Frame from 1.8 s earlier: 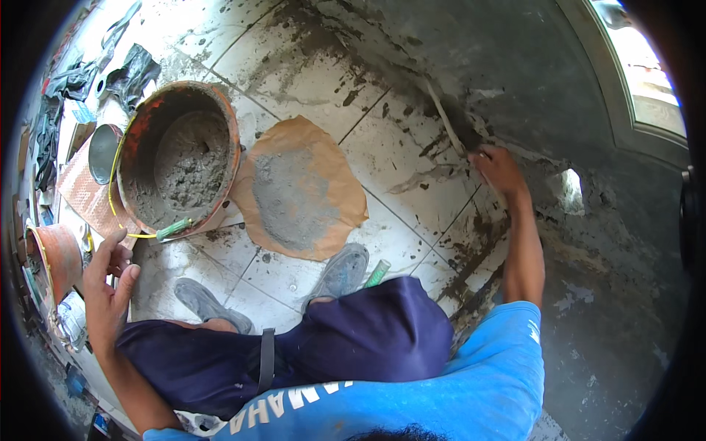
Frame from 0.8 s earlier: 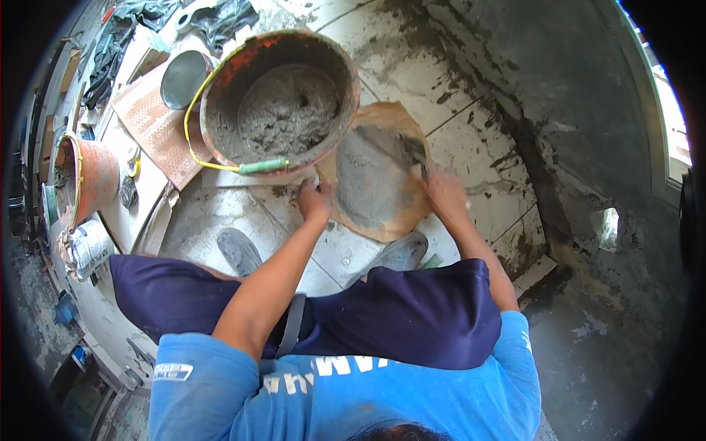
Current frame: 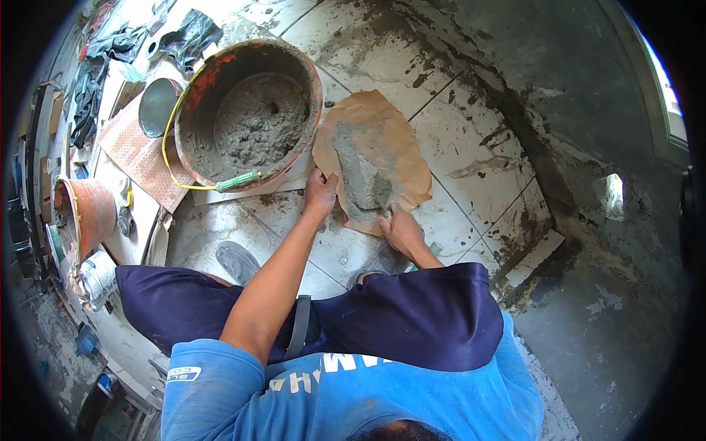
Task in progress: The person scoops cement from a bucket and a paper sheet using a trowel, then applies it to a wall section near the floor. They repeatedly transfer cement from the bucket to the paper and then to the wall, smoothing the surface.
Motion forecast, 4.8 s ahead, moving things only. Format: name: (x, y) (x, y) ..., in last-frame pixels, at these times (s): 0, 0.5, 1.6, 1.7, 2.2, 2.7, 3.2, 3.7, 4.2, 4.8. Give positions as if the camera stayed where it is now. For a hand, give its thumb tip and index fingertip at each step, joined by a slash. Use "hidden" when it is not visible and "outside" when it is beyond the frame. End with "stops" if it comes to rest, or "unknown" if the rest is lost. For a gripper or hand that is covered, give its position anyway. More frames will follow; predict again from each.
metal trowel with wooden handle: (375, 190) (374, 186) (511, 163) (486, 163) (457, 112) (433, 68) (388, 20) (375, 10) (390, 17) (416, 16)
left hand: (337, 172)/(335, 166) (324, 170)/(324, 167) (289, 221)/(277, 196) (293, 220)/(284, 193) (277, 217)/(268, 190) (274, 219)/(264, 194) (247, 243)/(233, 221) (228, 256)/(216, 239) (235, 241)/(222, 222) (245, 226)/(232, 202)
right hand: (382, 221)/(394, 209) (397, 220)/(405, 215) (529, 192)/(532, 191) (507, 196)/(512, 190) (475, 137)/(481, 137) (446, 89)/(453, 86) (409, 37)/(414, 37) (387, 29)/(396, 31) (409, 35)/(417, 35) (429, 44)/(440, 45)

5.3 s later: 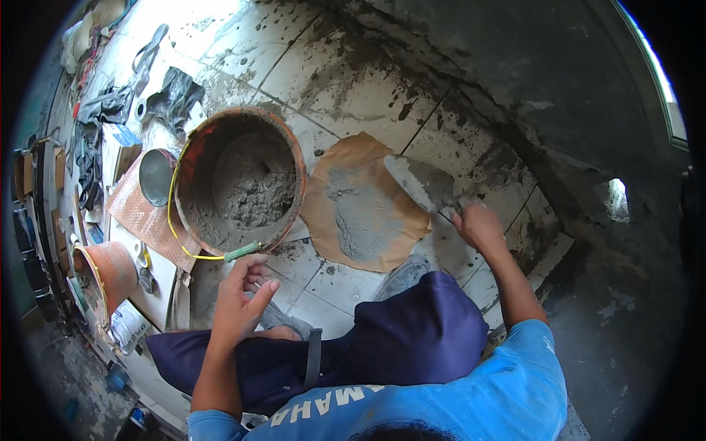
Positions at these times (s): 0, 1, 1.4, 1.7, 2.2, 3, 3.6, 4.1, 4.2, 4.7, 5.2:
metal trowel with wooden handle: (422, 185) (379, 223) (374, 227) (394, 220) (455, 226) (501, 174) (510, 158) (477, 192) (439, 207) (465, 147) (479, 125)
left hand: (273, 283)/(260, 258) (340, 221)/(341, 214) (340, 216)/(340, 210) (329, 224)/(322, 218) (306, 261)/(284, 238) (290, 266)/(272, 236) (281, 262)/(264, 232) (289, 265)/(272, 233) (287, 267)/(269, 236) (280, 274)/(260, 243) (284, 273)/(263, 241)
right hand: (453, 216)/(465, 212) (387, 261)/(399, 256) (394, 260)/(403, 256) (419, 257)/(423, 249) (490, 261)/(499, 256) (519, 199)/(525, 197) (524, 186)/(532, 184) (503, 228)/(511, 225) (480, 239)/(488, 234) (492, 164)/(498, 166) (497, 154)/(505, 150)

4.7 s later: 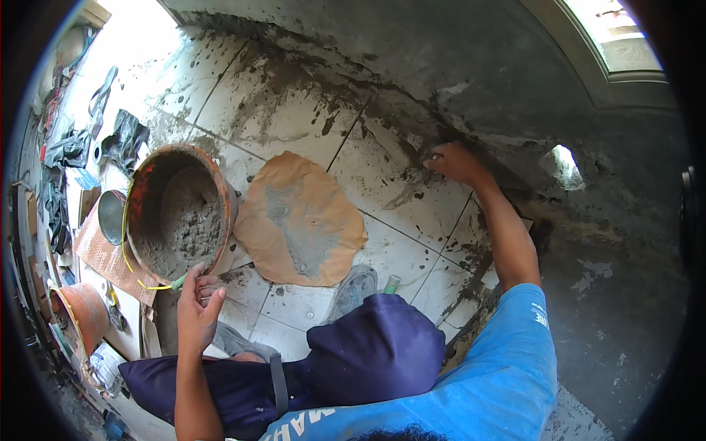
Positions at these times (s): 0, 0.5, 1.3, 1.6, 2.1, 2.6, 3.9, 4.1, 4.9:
metal trowel with wooden handle: (399, 148) (415, 124) (420, 116) (381, 193) (355, 197) (346, 214) (384, 181) (377, 181) (378, 295)
left hand: (222, 293)/(204, 265) (225, 292)/(206, 264) (222, 301)/(200, 266) (211, 313)/(187, 274) (150, 327)/(128, 296) (136, 315)/(133, 296) (255, 319)/(245, 304) (152, 263)/(138, 261) (105, 247)/(113, 252)
right hand: (428, 160)/(437, 161) (436, 150)/(445, 144) (442, 150)/(452, 146) (421, 218)/(433, 212) (378, 234)/(388, 223) (368, 250)/(382, 245) (375, 229)/(395, 218) (371, 226)/(387, 212) (355, 321)/(370, 320)

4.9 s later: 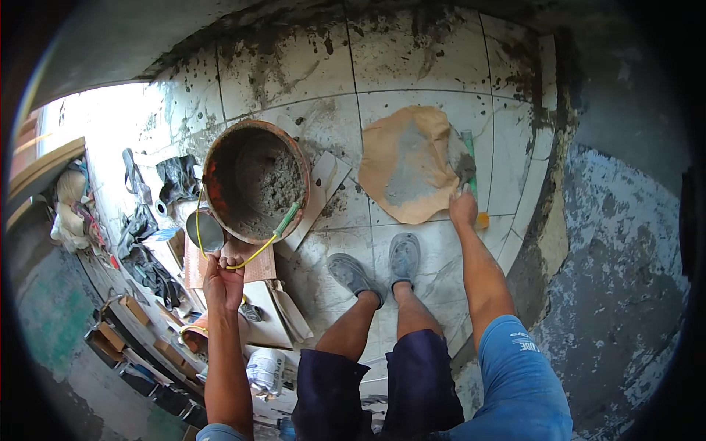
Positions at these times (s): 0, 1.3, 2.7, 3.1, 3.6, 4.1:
metal trowel with wooden handle: (461, 162) (447, 297) (449, 172) (460, 161) (455, 213) (436, 194)
orange cement bucket with yellow handle: (256, 182) (371, 163) (435, 172) stops
left hand: (209, 254)/(218, 252) (328, 160)/(335, 171) unknown
right hand: (454, 195)/(466, 189) (419, 332)/(429, 331) (436, 203)/(436, 202) (444, 197)/(443, 199) (421, 233)/(418, 234) (402, 204)/(397, 207)

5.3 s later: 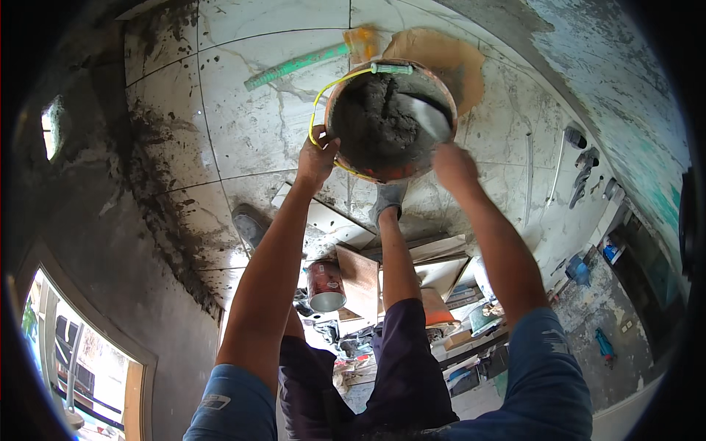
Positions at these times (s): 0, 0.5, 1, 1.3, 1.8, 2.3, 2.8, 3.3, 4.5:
metal trowel with wooden handle: (428, 118) (409, 133) (405, 154) (416, 148) (413, 155) (407, 150) (348, 133) (242, 83) (398, 132)
orange cement bucket with yellow handle: (390, 120) (393, 120) (402, 127) (419, 131) (418, 130) (398, 121) (386, 119) stops
left hand: (340, 138)/(336, 131) (339, 126)/(310, 103) (345, 128)/(342, 113) (370, 133)/(371, 117) (360, 133)/(360, 126) (328, 114)/(331, 100) (139, 195)/(128, 182) (61, 278)/(37, 278) (311, 108)/(295, 94)
right hand: (440, 161)/(445, 165) (418, 153)/(429, 157) (418, 180)/(426, 183) (422, 173)/(431, 176) (432, 177)/(437, 182) (432, 174)/(435, 173) (355, 197)/(356, 193) (208, 139)/(214, 134) (413, 170)/(415, 172)

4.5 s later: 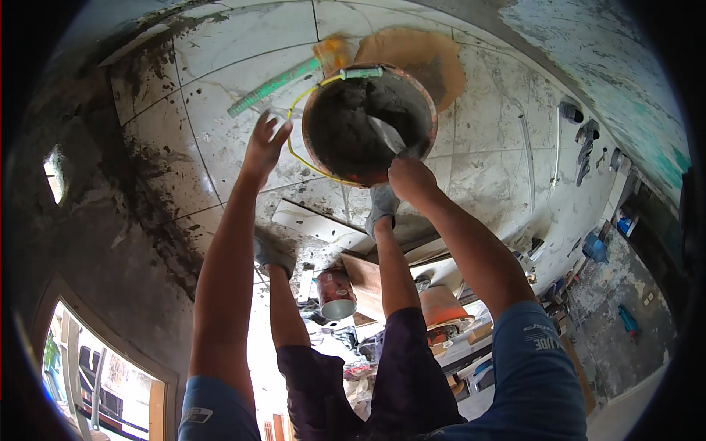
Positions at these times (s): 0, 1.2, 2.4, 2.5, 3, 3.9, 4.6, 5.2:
metal trowel with wooden handle: (388, 136) (394, 159) (121, 205) (202, 209) (436, 136) (398, 161) (356, 141) (142, 112)
orange cement bucket with yellow handle: (370, 123) (395, 136) (376, 128) (376, 128) (376, 128) (402, 138) (359, 125) (359, 125)
left hand: (297, 127)/(281, 115) (340, 144)/(339, 132) (98, 319)/(73, 314) (104, 306)/(78, 301) (253, 170)/(240, 154) (345, 145)/(340, 133) (275, 148)/(257, 125) (103, 296)/(78, 296)
right hand: (408, 171)/(411, 172) (421, 184)/(427, 180) (132, 250)/(134, 240) (219, 258)/(227, 253) (462, 174)/(464, 177) (437, 188)/(439, 182) (376, 216)/(371, 203) (142, 165)/(144, 162)

